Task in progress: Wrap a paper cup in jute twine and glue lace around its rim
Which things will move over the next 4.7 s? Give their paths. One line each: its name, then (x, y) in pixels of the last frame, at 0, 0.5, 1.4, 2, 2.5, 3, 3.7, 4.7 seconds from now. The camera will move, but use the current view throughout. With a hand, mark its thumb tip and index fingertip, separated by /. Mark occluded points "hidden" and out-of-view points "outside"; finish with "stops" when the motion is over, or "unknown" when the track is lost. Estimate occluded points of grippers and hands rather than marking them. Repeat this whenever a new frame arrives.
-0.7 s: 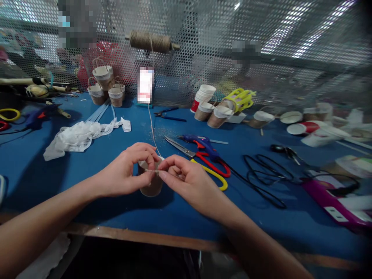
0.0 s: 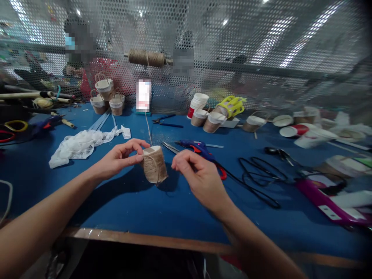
twine-wrapped paper cup: (155, 165) (154, 173) (153, 171) (153, 165) stops
blue hot glue gun: (196, 146) (196, 146) (197, 147) (203, 138) (193, 166) (191, 171) (192, 168) (195, 167)
jute twine strand: (158, 172) (156, 177) (157, 184) (159, 180) stops
left hand: (144, 156)/(141, 158) (142, 162)/(141, 164) (144, 166)/(143, 167) (144, 158)/(143, 160) stops
right hand: (175, 157)/(175, 170) (175, 150)/(175, 155) (197, 149)/(201, 152) (192, 148)/(193, 149) (183, 177)/(176, 174) (185, 180)/(178, 176) (184, 173)/(179, 178) (189, 176)/(178, 175)

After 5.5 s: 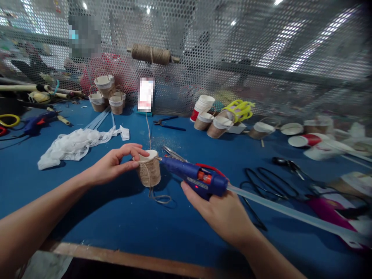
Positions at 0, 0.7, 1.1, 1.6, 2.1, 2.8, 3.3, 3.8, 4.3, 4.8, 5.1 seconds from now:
blue hot glue gun: (198, 177) (198, 172) (199, 175) (197, 178) (198, 176) (199, 176) (196, 179) (192, 182) (195, 181) (199, 176) (198, 171)
right hand: (197, 189)/(177, 181) (187, 182)/(186, 193) (186, 184)/(184, 189) (183, 186)/(178, 185) (185, 185)/(184, 190) (185, 184)/(182, 191) (181, 188)/(176, 188) (181, 194)/(171, 192) (181, 190)/(174, 189) (185, 184)/(182, 190) (185, 178)/(185, 184)

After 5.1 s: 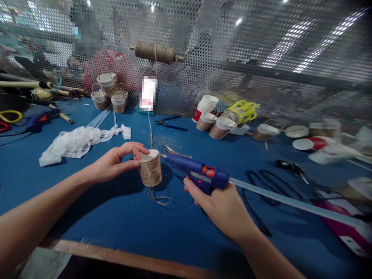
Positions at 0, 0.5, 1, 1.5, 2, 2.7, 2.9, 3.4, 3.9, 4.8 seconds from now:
twine-wrapped paper cup: (151, 169) (149, 169) (147, 168) (143, 167) (147, 177) (147, 192) (147, 196) (145, 202) (146, 197) (152, 173)
blue hot glue gun: (200, 172) (209, 151) (200, 143) (199, 151) stops
jute twine strand: (151, 191) (150, 192) (151, 192) (152, 178) (160, 167) (164, 171) (163, 172) (160, 174) stops
left hand: (140, 162)/(139, 164) (140, 162)/(138, 164) (139, 162)/(138, 163) (139, 162)/(137, 163) (140, 169)/(139, 170) (139, 178)/(136, 181) (138, 180)/(135, 184) (134, 182)/(132, 184) (137, 175)/(139, 175) (153, 184)/(151, 168)
right hand: (186, 179)/(187, 185) (195, 158)/(199, 162) (197, 144)/(201, 145) (147, 178)/(157, 175) (162, 168)/(164, 175) (166, 172)/(167, 178) (165, 174)/(167, 179) (165, 178)/(167, 180) (165, 177)/(161, 181) (162, 174)/(158, 177)

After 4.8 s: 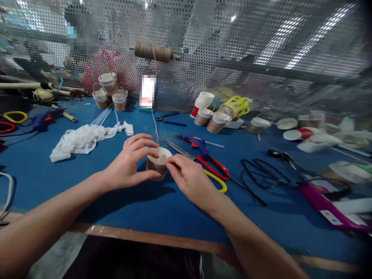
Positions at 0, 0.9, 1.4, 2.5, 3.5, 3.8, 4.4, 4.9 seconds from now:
twine-wrapped paper cup: (158, 164) (156, 160) (152, 160) stops
blue hot glue gun: (198, 143) (198, 143) (198, 143) (203, 145) (191, 164) (191, 165) (194, 164) (195, 160)
jute twine strand: (163, 164) (166, 160) (158, 169) (166, 171) stops
left hand: (160, 173)/(157, 159) (150, 152)/(148, 155) (147, 152)/(144, 154) stops
right hand: (167, 164)/(163, 167) (169, 164)/(167, 163) (160, 181)/(159, 188) (187, 155)/(185, 158) (183, 172)/(177, 172) (184, 171)/(175, 172) (191, 172)/(176, 170) (186, 168)/(182, 170)

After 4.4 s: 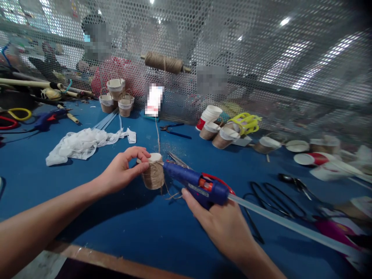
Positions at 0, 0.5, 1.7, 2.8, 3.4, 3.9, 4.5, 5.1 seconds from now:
blue hot glue gun: (198, 184) (200, 180) (198, 183) (197, 183) (197, 184) (199, 180) (202, 175) (209, 170)
right hand: (195, 194)/(178, 188) (190, 189)/(184, 189) (185, 188)/(182, 194) (182, 190)/(178, 193) (181, 191)/(178, 196) (186, 184)/(184, 193) (189, 180)/(187, 189) (192, 176)/(189, 184)

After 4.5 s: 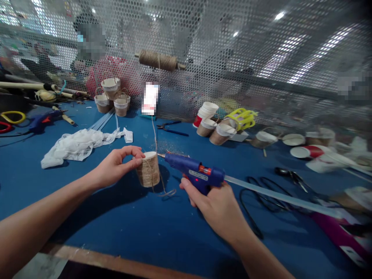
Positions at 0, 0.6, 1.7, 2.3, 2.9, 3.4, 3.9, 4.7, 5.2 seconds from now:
twine-wrapped paper cup: (148, 170) (149, 171) (149, 182) (149, 185) (150, 195) (150, 200) (153, 192) (150, 196) (149, 185)
blue hot glue gun: (197, 171) (203, 165) (204, 159) stops
jute twine strand: (163, 186) (163, 187) (153, 188) (164, 170) (167, 172) (166, 171) (168, 169) (157, 184) (162, 177)
left hand: (143, 159)/(139, 164) (142, 160)/(138, 164) (145, 165)/(140, 169) (147, 172)/(143, 176) (146, 178)/(144, 183) (146, 180)/(144, 184) (150, 187)/(153, 177) (152, 187)/(149, 190) (148, 175)/(146, 178)
right hand: (184, 177)/(183, 186) (188, 173)/(185, 181) (182, 160)/(187, 162) (164, 174)/(164, 180) (166, 176)/(167, 175) (165, 182)/(161, 185) (163, 182)/(160, 188) (157, 187)/(153, 193) (162, 185)/(161, 178)

